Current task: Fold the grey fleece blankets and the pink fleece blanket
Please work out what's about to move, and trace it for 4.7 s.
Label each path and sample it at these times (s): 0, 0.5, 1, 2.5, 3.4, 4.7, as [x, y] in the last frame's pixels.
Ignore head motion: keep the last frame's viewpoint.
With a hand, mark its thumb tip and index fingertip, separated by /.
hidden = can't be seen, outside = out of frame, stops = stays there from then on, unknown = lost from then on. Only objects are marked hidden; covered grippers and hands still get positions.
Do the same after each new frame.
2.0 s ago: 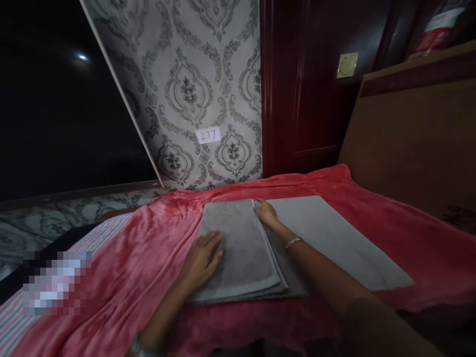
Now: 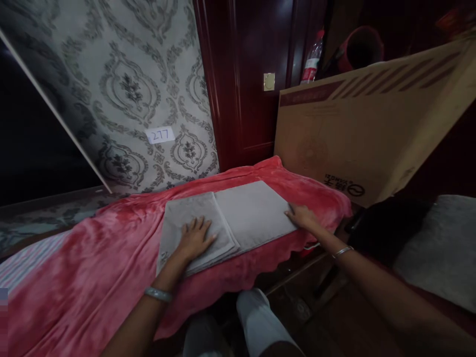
grey fleece blanket: [225, 221] [224, 223] [214, 231] [206, 231] [200, 230] [202, 234]
left hand: [216, 238]/[212, 223] [237, 248]/[232, 230] [212, 226]/[216, 219] [176, 229]/[175, 215] unknown
right hand: [285, 212]/[286, 206] [286, 208]/[286, 209] [250, 195]/[251, 187] [182, 277]/[168, 266] [188, 257]/[181, 249] [205, 252]/[201, 234]

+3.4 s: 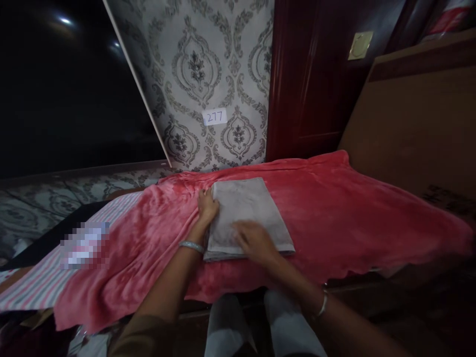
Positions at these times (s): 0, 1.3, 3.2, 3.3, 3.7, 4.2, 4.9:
grey fleece blanket: [246, 214] [244, 218] [244, 221] [244, 218] [239, 145] [249, 223] [250, 219]
right hand: [232, 236]/[225, 227] [247, 236]/[243, 218] [258, 188]/[257, 188] [258, 186]/[258, 187] [272, 140]/[272, 129] [296, 241]/[280, 233] [264, 234]/[255, 224]

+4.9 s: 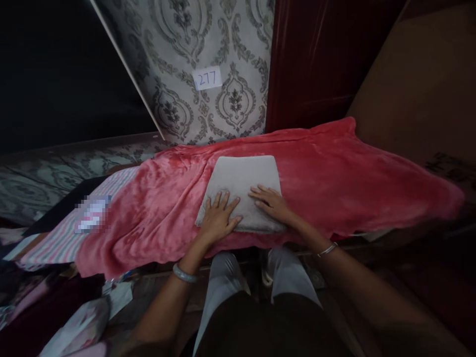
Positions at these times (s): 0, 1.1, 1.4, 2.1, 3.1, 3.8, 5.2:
left hand: [238, 218]/[238, 199] [238, 215]/[237, 198] [243, 223]/[246, 202] [237, 234]/[249, 212] [234, 238]/[242, 215] [237, 235]/[234, 220] [231, 229]/[230, 211]
right hand: [254, 204]/[247, 195] [284, 232]/[276, 216] [271, 216]/[264, 199] [235, 195]/[228, 184] [223, 184]/[217, 174] [216, 173]/[213, 168] [276, 213]/[269, 211]

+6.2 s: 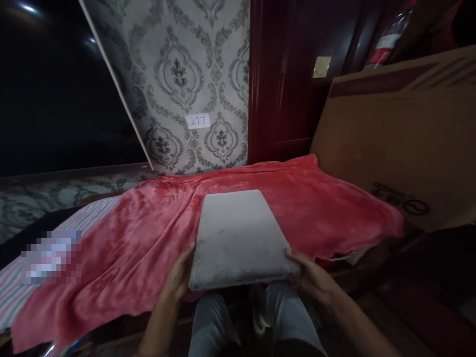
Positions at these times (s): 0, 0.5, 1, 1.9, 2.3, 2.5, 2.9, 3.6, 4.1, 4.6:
grey fleece blanket: [239, 238] [232, 224] [283, 218] outside outside outside outside outside stops
right hand: [286, 253]/[281, 250] [272, 217]/[267, 198] [361, 214]/[358, 185] unknown

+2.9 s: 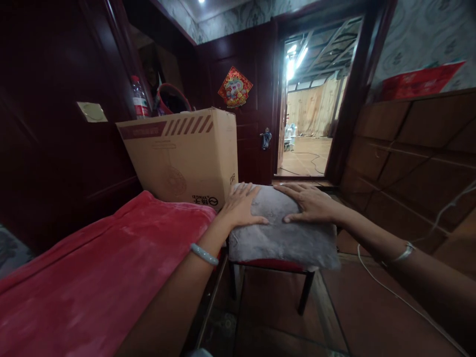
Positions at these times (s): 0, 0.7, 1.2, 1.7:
left hand: [267, 221]/[262, 185] [268, 221]/[262, 189] [192, 298]/[191, 264] unknown

